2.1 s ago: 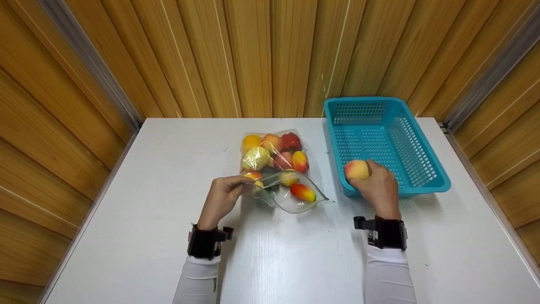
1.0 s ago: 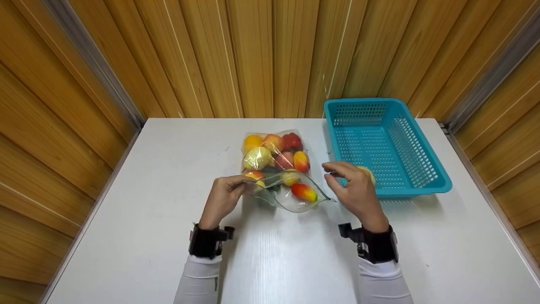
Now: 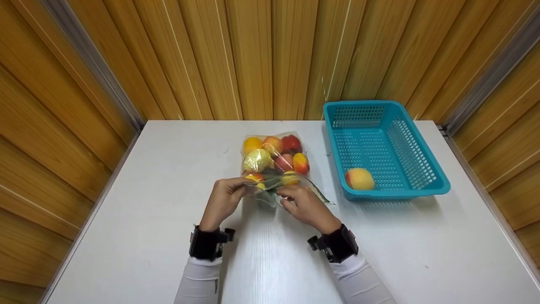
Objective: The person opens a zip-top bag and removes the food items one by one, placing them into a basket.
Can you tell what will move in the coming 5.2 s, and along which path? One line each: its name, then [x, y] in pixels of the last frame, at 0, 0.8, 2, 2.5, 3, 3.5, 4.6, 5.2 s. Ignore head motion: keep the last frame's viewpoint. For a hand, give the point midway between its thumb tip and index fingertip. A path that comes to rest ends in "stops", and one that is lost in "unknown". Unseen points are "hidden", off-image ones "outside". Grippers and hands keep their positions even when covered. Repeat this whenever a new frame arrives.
small yellow pear with stem: [258, 183] [259, 183] [272, 184] [287, 194] [303, 189] [333, 171] [385, 179] [383, 182]
right hand: [283, 200] [273, 194] [294, 192] [305, 187] [325, 184] [358, 170] [403, 172] [399, 177]

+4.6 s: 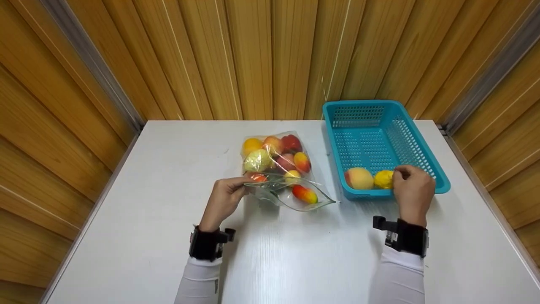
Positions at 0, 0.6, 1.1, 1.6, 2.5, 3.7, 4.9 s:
right hand: [403, 171] [399, 177] [393, 178] [366, 169] [303, 202] [297, 198] [307, 197]

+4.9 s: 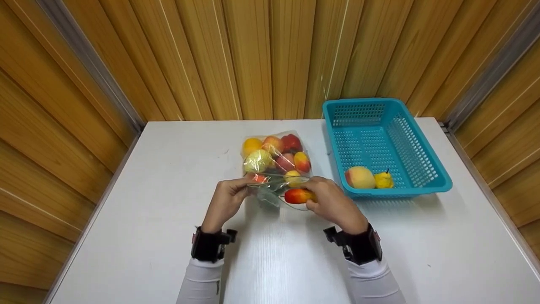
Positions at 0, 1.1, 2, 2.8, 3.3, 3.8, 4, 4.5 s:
red and yellow mango: [299, 196] [355, 171] [401, 167] hidden hidden [405, 179] stops
right hand: [308, 197] [366, 174] [410, 170] [403, 175] [387, 163] [347, 169] [332, 178] [303, 197]

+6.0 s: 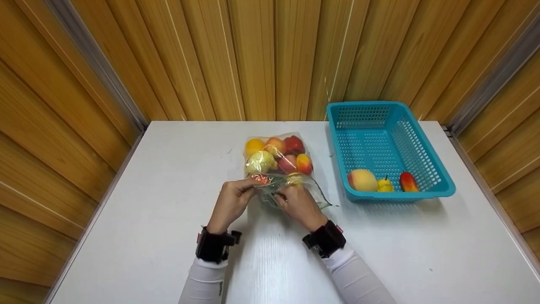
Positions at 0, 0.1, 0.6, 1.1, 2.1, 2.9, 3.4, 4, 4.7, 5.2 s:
orange carrot with green top: [262, 180] [263, 180] [265, 178] [275, 184] [301, 190] [353, 174] [377, 157] [384, 151] [391, 159] [390, 162]
right hand: [280, 200] [281, 200] [294, 194] [304, 184] [332, 182] [398, 162] [427, 157] [423, 160] [416, 170] [409, 172]

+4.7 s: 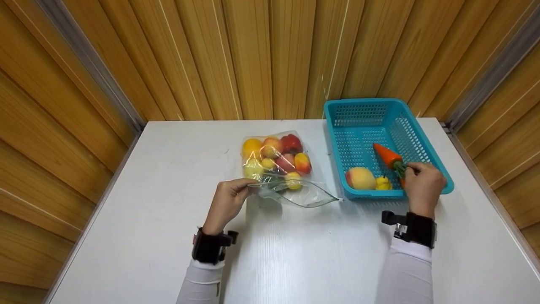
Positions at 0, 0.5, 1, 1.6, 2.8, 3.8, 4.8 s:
right hand: [415, 168] [407, 169] [380, 162] [340, 174] [294, 196] [279, 192] [273, 190]

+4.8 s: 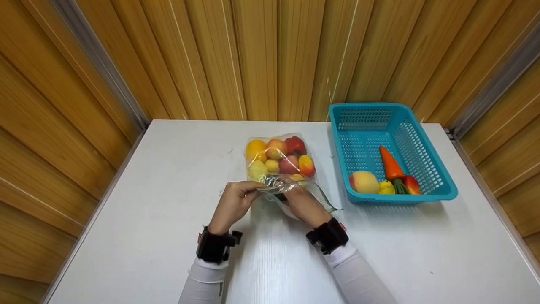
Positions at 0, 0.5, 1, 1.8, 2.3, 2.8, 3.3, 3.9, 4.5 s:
dark green avocado: [278, 187] [281, 190] [286, 192] [302, 196] [315, 194] [335, 185] [361, 166] [383, 157] [380, 165]
right hand: [276, 191] [281, 192] [288, 196] [308, 195] [322, 193] [345, 185] [372, 167] [392, 158] [387, 165]

